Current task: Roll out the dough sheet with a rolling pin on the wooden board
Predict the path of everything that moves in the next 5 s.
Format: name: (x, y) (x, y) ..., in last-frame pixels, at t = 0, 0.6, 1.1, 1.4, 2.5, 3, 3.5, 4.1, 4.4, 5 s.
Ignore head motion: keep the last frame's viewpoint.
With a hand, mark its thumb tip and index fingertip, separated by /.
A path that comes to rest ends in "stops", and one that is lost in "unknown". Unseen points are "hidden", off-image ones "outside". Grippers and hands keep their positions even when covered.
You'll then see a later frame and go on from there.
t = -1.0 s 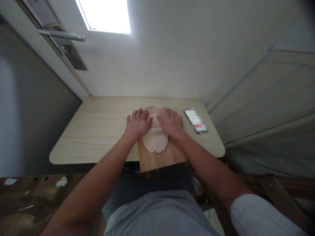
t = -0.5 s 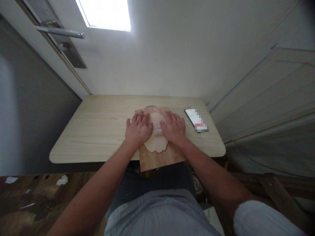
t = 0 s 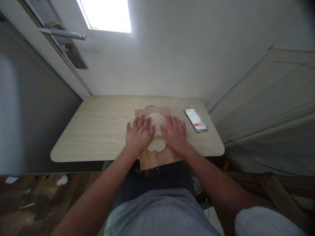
wooden rolling pin: (157, 134) (157, 137) (158, 138) (158, 139) (154, 147) (156, 148) (158, 142) (160, 139) (159, 139) (157, 139)
left hand: (153, 127)/(150, 118) (155, 132)/(153, 123) (156, 136)/(155, 127) (156, 139)/(156, 130) (158, 154)/(159, 140) (156, 158)/(158, 144) (149, 147)/(149, 140) (151, 147)/(150, 136) (148, 146)/(147, 135) (145, 144)/(142, 136)
right hand: (162, 126)/(166, 117) (163, 130)/(166, 121) (164, 134)/(168, 124) (165, 137)/(169, 125) (167, 151)/(171, 135) (169, 153)/(172, 140) (173, 145)/(173, 138) (175, 141)/(175, 134) (175, 143)/(175, 136) (173, 143)/(174, 136)

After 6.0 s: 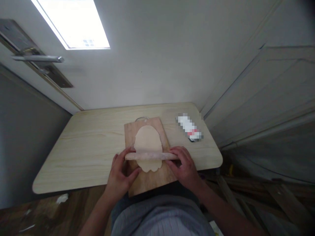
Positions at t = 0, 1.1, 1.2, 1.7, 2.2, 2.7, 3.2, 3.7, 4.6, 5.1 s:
wooden rolling pin: (152, 156) (150, 150) (151, 149) (152, 140) (151, 137) (151, 141) (150, 151) (149, 140) (174, 135) (174, 135)
pale dough sheet: (149, 147) (150, 146) (150, 145) (150, 145) (149, 145) (149, 144) (148, 143) (149, 144) (145, 141) (143, 133)
left hand: (138, 167)/(131, 149) (140, 144)/(141, 135) (140, 142)/(141, 133) (141, 132)/(141, 124) (140, 127)/(142, 123) (140, 134)/(140, 126) (141, 153)/(141, 140) (141, 132)/(141, 126) (145, 124)/(142, 123) (146, 148)/(149, 146)
right hand: (168, 160)/(169, 154) (166, 148)/(168, 142) (165, 144)/(167, 138) (163, 128)/(164, 126) (162, 125)/(164, 124) (163, 132)/(164, 130) (165, 151)/(168, 139) (160, 135)/(162, 130) (179, 149)/(180, 145) (179, 150)/(182, 145)

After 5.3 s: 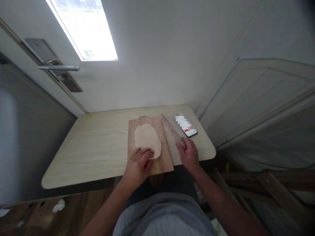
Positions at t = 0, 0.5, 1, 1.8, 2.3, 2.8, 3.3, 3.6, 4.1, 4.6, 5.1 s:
wooden rolling pin: (173, 131) (172, 131) (160, 137) (150, 145) (147, 139) (149, 144) (151, 143) (151, 141) (151, 135) (151, 135) (152, 143)
left hand: (151, 161)/(155, 158) (148, 160)/(145, 145) (145, 155)/(143, 147) (139, 140)/(139, 133) (135, 127)/(134, 127) (139, 137)/(139, 134) (146, 146)/(146, 134) (147, 138)/(146, 129) (147, 127)/(146, 121) (147, 126)/(146, 121) (147, 142)/(145, 133)
right hand: (178, 143)/(179, 139) (177, 144)/(179, 140) (170, 146)/(170, 141) (158, 145)/(159, 135) (154, 129)/(155, 124) (159, 140)/(160, 132) (159, 145)/(162, 136) (159, 138)/(161, 131) (158, 129)/(160, 127) (159, 129)/(161, 125) (160, 149)/(164, 137)

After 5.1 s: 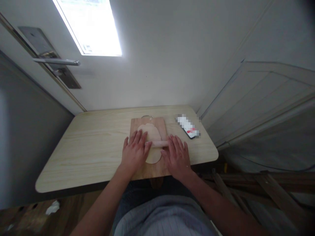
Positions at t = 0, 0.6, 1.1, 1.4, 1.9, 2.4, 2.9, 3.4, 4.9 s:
wooden rolling pin: (156, 144) (154, 138) (152, 133) (152, 130) (151, 128) (151, 127) (152, 131) (149, 133) (155, 139)
left hand: (150, 143)/(147, 133) (149, 132)/(146, 125) (148, 123)/(147, 119) (147, 119)/(145, 119) (145, 114)/(143, 119) (145, 112)/(142, 118) (146, 126)/(144, 125) (140, 132)/(138, 127) (146, 137)/(145, 132)
right hand: (164, 150)/(167, 138) (160, 138)/(165, 128) (158, 126)/(161, 119) (157, 122)/(159, 118) (156, 118)/(159, 119) (156, 116)/(162, 119) (157, 126)/(161, 122) (156, 135)/(158, 129) (159, 141)/(161, 134)

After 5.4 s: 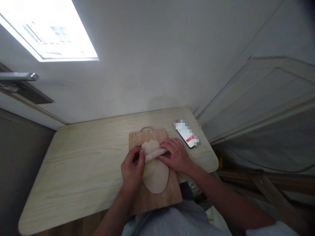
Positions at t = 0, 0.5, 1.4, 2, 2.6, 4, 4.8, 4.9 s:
wooden rolling pin: (154, 155) (155, 154) (151, 150) (149, 146) (147, 141) (144, 130) (146, 134) (146, 136)
pale dough sheet: (155, 166) (156, 164) (154, 159) (154, 159) (153, 157) (150, 150) stops
wooden cutting board with metal handle: (152, 169) (152, 169) (152, 169) (152, 169) (152, 169) (149, 154) stops
left hand: (142, 153)/(142, 149) (145, 156)/(145, 153) (142, 150)/(142, 146) (140, 140)/(140, 136) (138, 133)/(138, 129) (134, 118)/(133, 120) (137, 127)/(137, 125) (138, 130)/(138, 127)
right hand: (158, 157)/(160, 150) (159, 158)/(162, 150) (159, 150)/(160, 145) (155, 139)/(156, 132) (153, 131)/(154, 125) (149, 117)/(152, 115) (151, 127)/(155, 122) (152, 130)/(155, 124)

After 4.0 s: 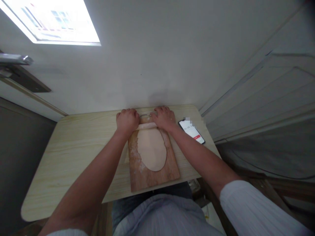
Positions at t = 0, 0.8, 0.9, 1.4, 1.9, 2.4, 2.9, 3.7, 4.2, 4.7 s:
wooden rolling pin: (146, 126) (148, 131) (148, 133) (150, 144) (149, 136) (147, 132) (146, 129) (145, 126) (145, 124) (145, 123)
left hand: (136, 113)/(135, 115) (140, 123)/(139, 121) (140, 126)/(140, 123) (143, 150)/(140, 136) (142, 134)/(140, 125) (140, 127)/(140, 122) (139, 120)/(138, 119) (136, 115)/(136, 118) (136, 113)/(135, 116) (136, 112)/(135, 115)
right hand: (152, 113)/(155, 111) (154, 124)/(158, 118) (155, 127)/(158, 120) (160, 151)/(163, 135) (155, 135)/(159, 123) (153, 127)/(156, 121) (151, 121)/(155, 116) (150, 115)/(156, 117) (149, 112)/(154, 115) (149, 111)/(155, 113)

